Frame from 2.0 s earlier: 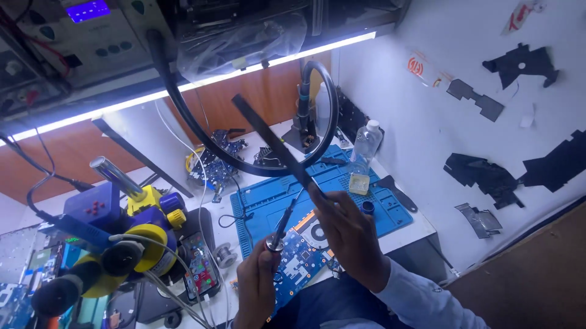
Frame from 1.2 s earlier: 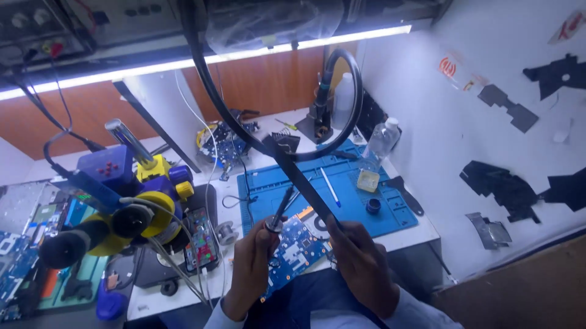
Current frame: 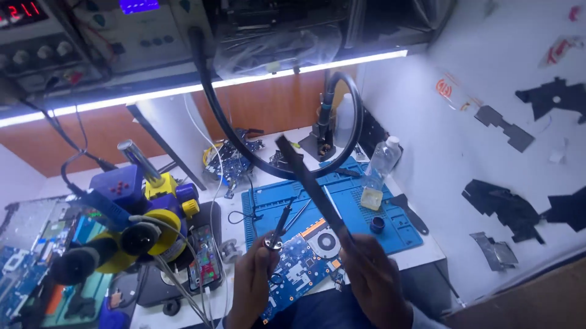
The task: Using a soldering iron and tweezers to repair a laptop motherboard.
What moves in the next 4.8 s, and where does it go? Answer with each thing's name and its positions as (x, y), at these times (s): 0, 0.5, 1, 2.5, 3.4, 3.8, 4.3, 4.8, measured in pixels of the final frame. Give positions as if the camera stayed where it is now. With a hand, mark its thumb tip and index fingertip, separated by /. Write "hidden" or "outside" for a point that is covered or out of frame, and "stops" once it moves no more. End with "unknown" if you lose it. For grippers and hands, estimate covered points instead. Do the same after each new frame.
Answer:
orange-handled soldering iron: (274, 239) (276, 243) (283, 235) (281, 242) (274, 243) (274, 245) (278, 246) (256, 244)
flat metal file with black and yellow handle: (324, 206) (318, 219) (308, 197) (343, 214) (317, 218) (330, 218) (318, 209) (339, 239)
left hand: (262, 245)/(277, 232) (265, 247)/(278, 236) (276, 243)/(288, 231) (284, 255)/(279, 234) (278, 250)/(263, 241) (278, 250)/(262, 242) (284, 253)/(268, 243) (265, 248)/(243, 243)
right hand: (340, 249)/(340, 222) (337, 251)/(333, 229) (332, 240)/(328, 215) (352, 258)/(355, 235) (341, 255)/(339, 234) (349, 260)/(349, 242) (338, 251)/(337, 229) (350, 269)/(351, 253)

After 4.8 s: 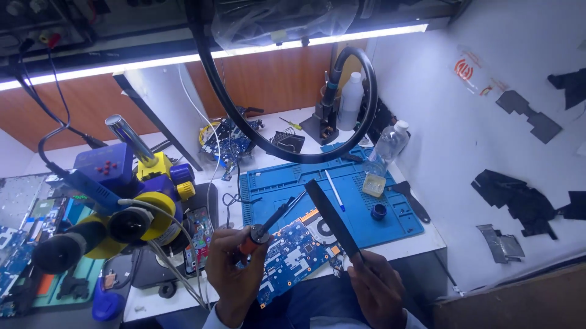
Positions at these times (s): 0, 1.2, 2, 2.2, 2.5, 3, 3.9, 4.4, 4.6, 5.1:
orange-handled soldering iron: (259, 234) (270, 230) (284, 238) (282, 236) (285, 242) (284, 239) (269, 229) (274, 230) stops
flat metal file with black and yellow handle: (343, 237) (330, 222) (324, 173) (342, 210) (335, 179) (337, 194) (358, 235) (334, 239) (340, 227) (335, 224)
left hand: (268, 238)/(246, 232) (276, 238)/(252, 230) (290, 245)/(269, 238) (286, 242)/(264, 232) (289, 249)/(269, 242) (288, 246)/(268, 244) (275, 241)/(256, 234) (279, 240)/(260, 235) stops
right hand: (351, 268)/(354, 253) (338, 263)/(342, 245) (341, 233)/(345, 209) (352, 257)/(357, 238) (348, 236)/(352, 211) (352, 246)/(354, 224) (365, 274)/(371, 248) (358, 284)/(354, 251) (359, 274)/(357, 239) (359, 271)/(356, 239)

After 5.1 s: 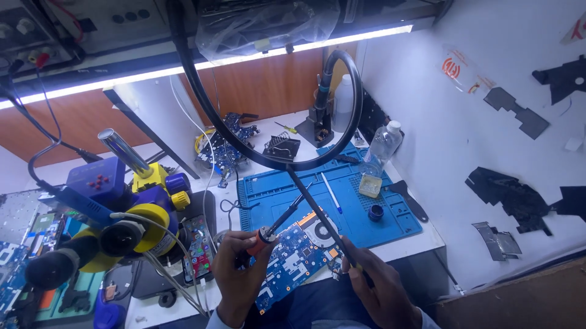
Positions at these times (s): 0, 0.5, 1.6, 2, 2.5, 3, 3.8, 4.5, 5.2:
orange-handled soldering iron: (266, 235) (278, 241) (274, 242) (276, 241) (274, 243) (277, 242) (268, 239) (270, 242) (273, 240)
flat metal file with black and yellow handle: (327, 224) (324, 222) (324, 221) (328, 200) (318, 223) (358, 215) (343, 250) (348, 228) (338, 233)
left hand: (273, 246)/(253, 244) (281, 252)/(263, 249) (279, 252)/(263, 250) (280, 253)/(263, 250) (278, 250)/(262, 250) (282, 254)/(262, 248) (266, 248)/(263, 249) (269, 253)/(268, 255) (272, 252)/(269, 253)
right hand: (353, 268)/(348, 237) (348, 258)/(343, 227) (349, 260)/(345, 230) (351, 242)/(345, 214) (349, 257)/(342, 230) (366, 256)/(366, 228) (354, 282)/(362, 261) (356, 266)/(365, 241) (351, 265)/(357, 243)

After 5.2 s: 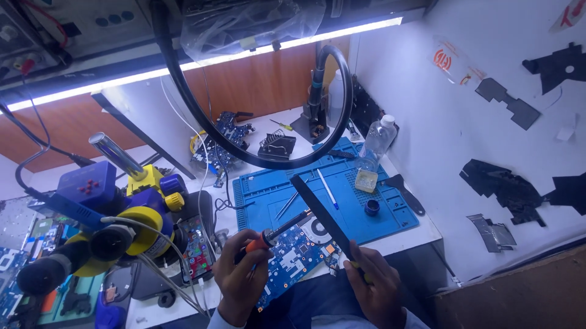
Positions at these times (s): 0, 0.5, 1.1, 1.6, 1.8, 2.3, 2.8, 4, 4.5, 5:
flat metal file with black and yellow handle: (333, 229) (332, 223) (327, 213) (327, 207) (334, 214) (343, 209) (331, 216) (390, 214) (350, 242) (341, 245)
right hand: (347, 261)/(352, 239) (347, 259)/(352, 235) (337, 252)/(344, 225) (341, 246)/(348, 220) (348, 251)/(354, 225) (353, 248)/(361, 223) (344, 254)/(351, 228) (386, 254)/(389, 230) (361, 278)/(360, 254) (355, 277)/(354, 261)

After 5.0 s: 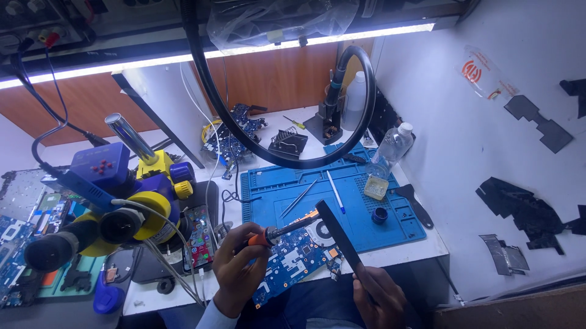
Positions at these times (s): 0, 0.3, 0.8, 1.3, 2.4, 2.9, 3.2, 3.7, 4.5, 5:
orange-handled soldering iron: (270, 236) (282, 240) (291, 245) (291, 243) (281, 240) (280, 240) (285, 242) (284, 238) (268, 233) (273, 241)
flat metal file with black and yellow handle: (346, 247) (351, 237) (365, 248) (362, 213) (337, 251) (335, 256) (342, 244) (354, 242) (365, 234) (318, 223)
left hand: (270, 245)/(264, 250) (278, 252)/(273, 255) (282, 257)/(279, 260) (283, 254)/(281, 258) (278, 251)/(273, 254) (278, 250)/(272, 254) (280, 253)/(275, 255) (279, 250)/(271, 255) (262, 249)/(260, 251) (262, 252)/(259, 255)
right hand: (358, 281)/(358, 264) (362, 275)/(363, 255) (367, 284)/(372, 260) (367, 257)/(372, 231) (352, 299)/(344, 268) (358, 308)/(338, 275) (363, 298)/(345, 261) (366, 282)/(365, 255) (377, 265)/(378, 250) (341, 256)/(339, 238)

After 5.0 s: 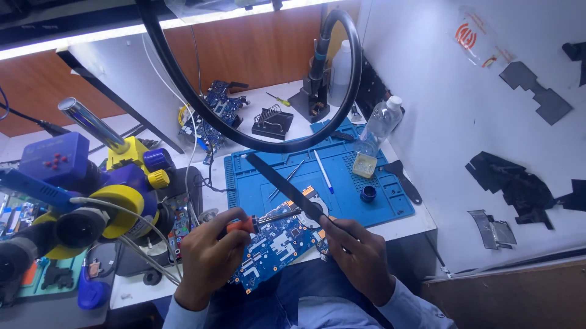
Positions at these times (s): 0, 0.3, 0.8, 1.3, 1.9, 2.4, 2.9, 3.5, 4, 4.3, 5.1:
orange-handled soldering iron: (256, 223) (241, 215) (249, 219) (225, 206) (229, 211) (252, 222) (212, 216) (207, 216) (206, 211) (208, 207) (222, 215)
flat metal file with black and yellow handle: (303, 202) (324, 218) (309, 198) (342, 221) (335, 220) (311, 197) (343, 225) (332, 226) (328, 227) (325, 223) (321, 216)
left hand: (245, 235)/(242, 238) (236, 230)/(232, 234) (239, 232)/(235, 238) (222, 218)/(214, 223) (228, 221)/(219, 226) (243, 236)/(237, 239) (209, 224)/(200, 230) (208, 223)/(197, 233) (212, 225)/(194, 224) (203, 223)/(190, 205) (209, 224)/(211, 210)
right hand: (328, 234)/(325, 216) (344, 246)/(342, 231) (335, 232)/(332, 215) (359, 248)/(358, 235) (354, 251)/(353, 237) (333, 236)/(330, 218) (356, 254)/(356, 242) (343, 261)/(346, 243) (340, 261)/(341, 241) (336, 260)/(334, 237) (339, 250)/(340, 234)

